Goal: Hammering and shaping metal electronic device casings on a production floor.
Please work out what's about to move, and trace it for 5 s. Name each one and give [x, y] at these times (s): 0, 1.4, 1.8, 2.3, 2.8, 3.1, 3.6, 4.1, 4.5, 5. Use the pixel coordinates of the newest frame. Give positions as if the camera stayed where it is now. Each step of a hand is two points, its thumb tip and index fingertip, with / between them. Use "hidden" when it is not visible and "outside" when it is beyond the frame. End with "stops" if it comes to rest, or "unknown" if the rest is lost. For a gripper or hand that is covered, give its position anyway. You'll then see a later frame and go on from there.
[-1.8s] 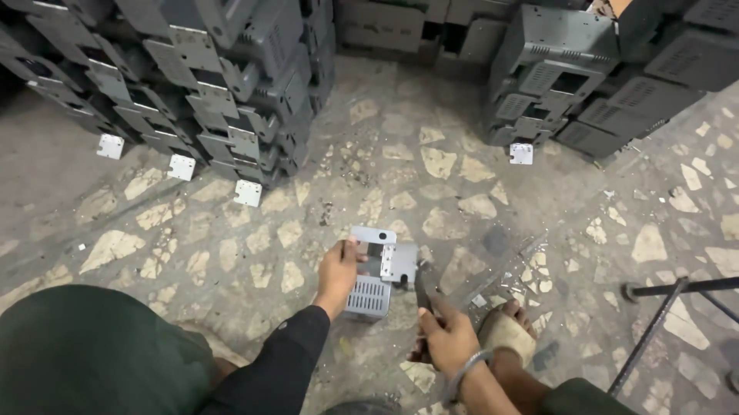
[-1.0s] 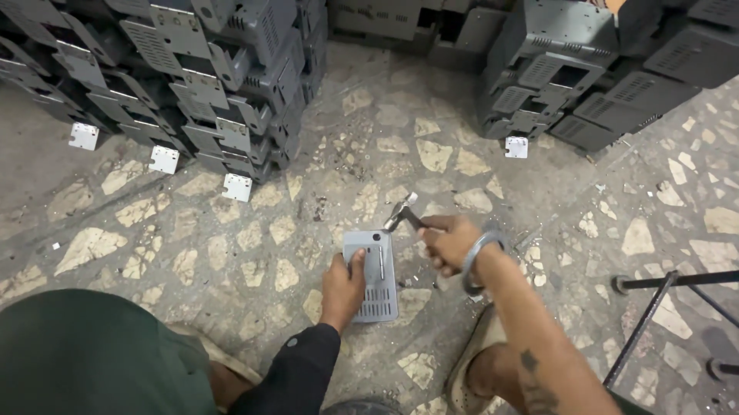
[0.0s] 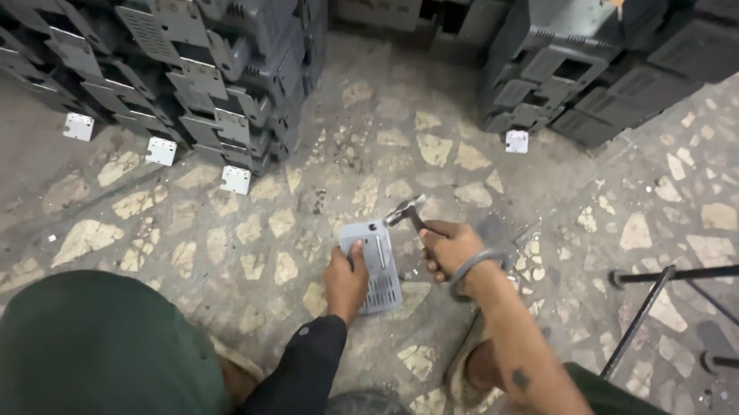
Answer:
ball-peen hammer: [417, 224] [440, 287] [464, 293] [428, 296] [479, 236] [453, 272] [436, 276] [430, 278] [413, 274] [477, 244]
gray vented metal casing: [371, 266] [358, 253] [361, 254] [358, 248] [357, 248] [361, 247] [352, 246] [366, 266] [338, 232] [331, 229]
left hand: [359, 245]/[350, 259] [338, 245]/[338, 259] [340, 245]/[341, 259] [336, 244]/[339, 256] [336, 242]/[338, 255] [338, 242]/[340, 254] [390, 278]/[382, 268] [333, 218]/[341, 223] [345, 242]/[343, 232] [342, 241]/[346, 238]
right hand: [423, 233]/[418, 230] [444, 312]/[450, 291] [445, 318]/[457, 296] [419, 325]/[438, 302] [468, 262]/[477, 242] [452, 291]/[453, 273] [436, 289]/[438, 273] [427, 297]/[429, 277] [412, 293]/[412, 275] [451, 259]/[467, 241]

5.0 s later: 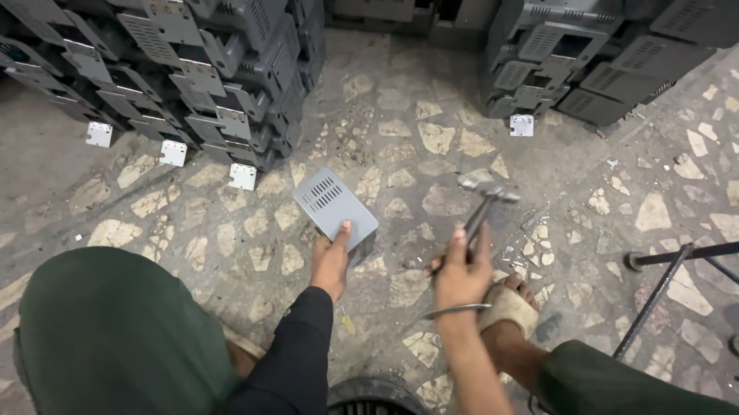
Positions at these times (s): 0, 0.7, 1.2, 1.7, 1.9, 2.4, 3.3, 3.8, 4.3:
ball-peen hammer: [476, 219] [400, 253] [392, 255] [420, 240] [421, 228] [422, 236] [454, 238] [440, 231] [397, 237]
right hand: [449, 234]/[466, 218] [403, 268]/[405, 256] [390, 269]/[399, 257] [415, 253]/[427, 235] [411, 247]/[417, 229] [404, 254]/[421, 235] [427, 252]/[452, 239] [419, 248]/[442, 231] [387, 255]/[403, 234]

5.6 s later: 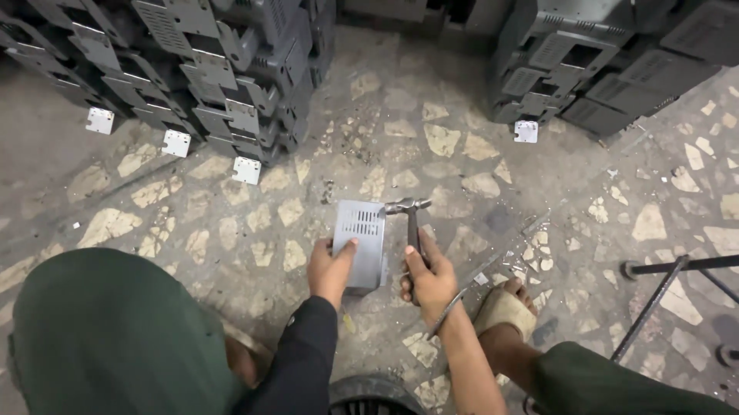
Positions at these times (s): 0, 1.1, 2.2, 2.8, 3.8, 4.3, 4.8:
ball-peen hammer: [412, 231] [426, 203] [388, 195] [430, 173] [423, 229] [461, 162] [515, 68]
gray vented metal casing: [359, 246] [355, 245] [352, 244] [352, 242] [351, 239] [170, 107] outside
left hand: [353, 240]/[340, 247] [365, 226]/[328, 235] [365, 223]/[328, 233] [364, 221]/[328, 232] [359, 217]/[328, 230] [185, 38]/[182, 34] outside
right hand: [408, 251]/[415, 231] [417, 216]/[422, 208] [401, 199]/[398, 186] [419, 191]/[420, 180] [421, 240]/[423, 231] unknown

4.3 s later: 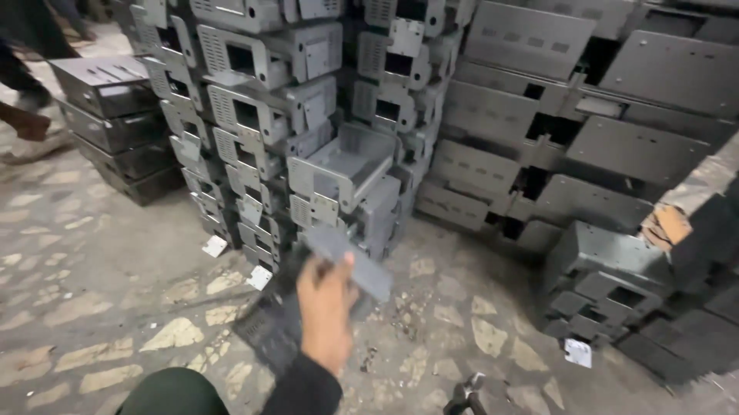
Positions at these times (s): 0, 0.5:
ball-peen hammer: [524, 388] [576, 321]
gray vented metal casing: [318, 294] [397, 172]
left hand: [346, 258]/[341, 250] [330, 118]/[358, 132]

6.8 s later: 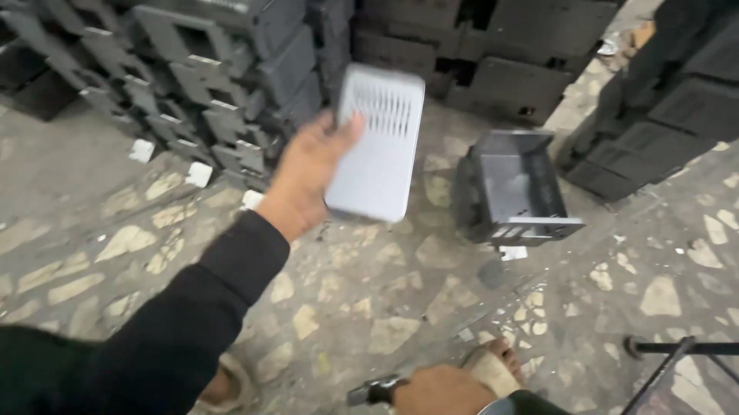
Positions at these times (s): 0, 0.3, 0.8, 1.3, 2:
ball-peen hammer: [387, 392] [403, 389] [370, 267] [384, 294] [379, 293]
gray vented metal casing: [374, 144] [254, 255] [288, 261] stops
left hand: [353, 122]/[365, 119] [297, 240]/[287, 245] [270, 254]/[276, 265] [287, 250]/[278, 265] [276, 258]/[273, 270]
right hand: [411, 409]/[421, 405] outside/[441, 406] [372, 293]/[367, 302] [367, 317]/[392, 303] [358, 316]/[386, 300]

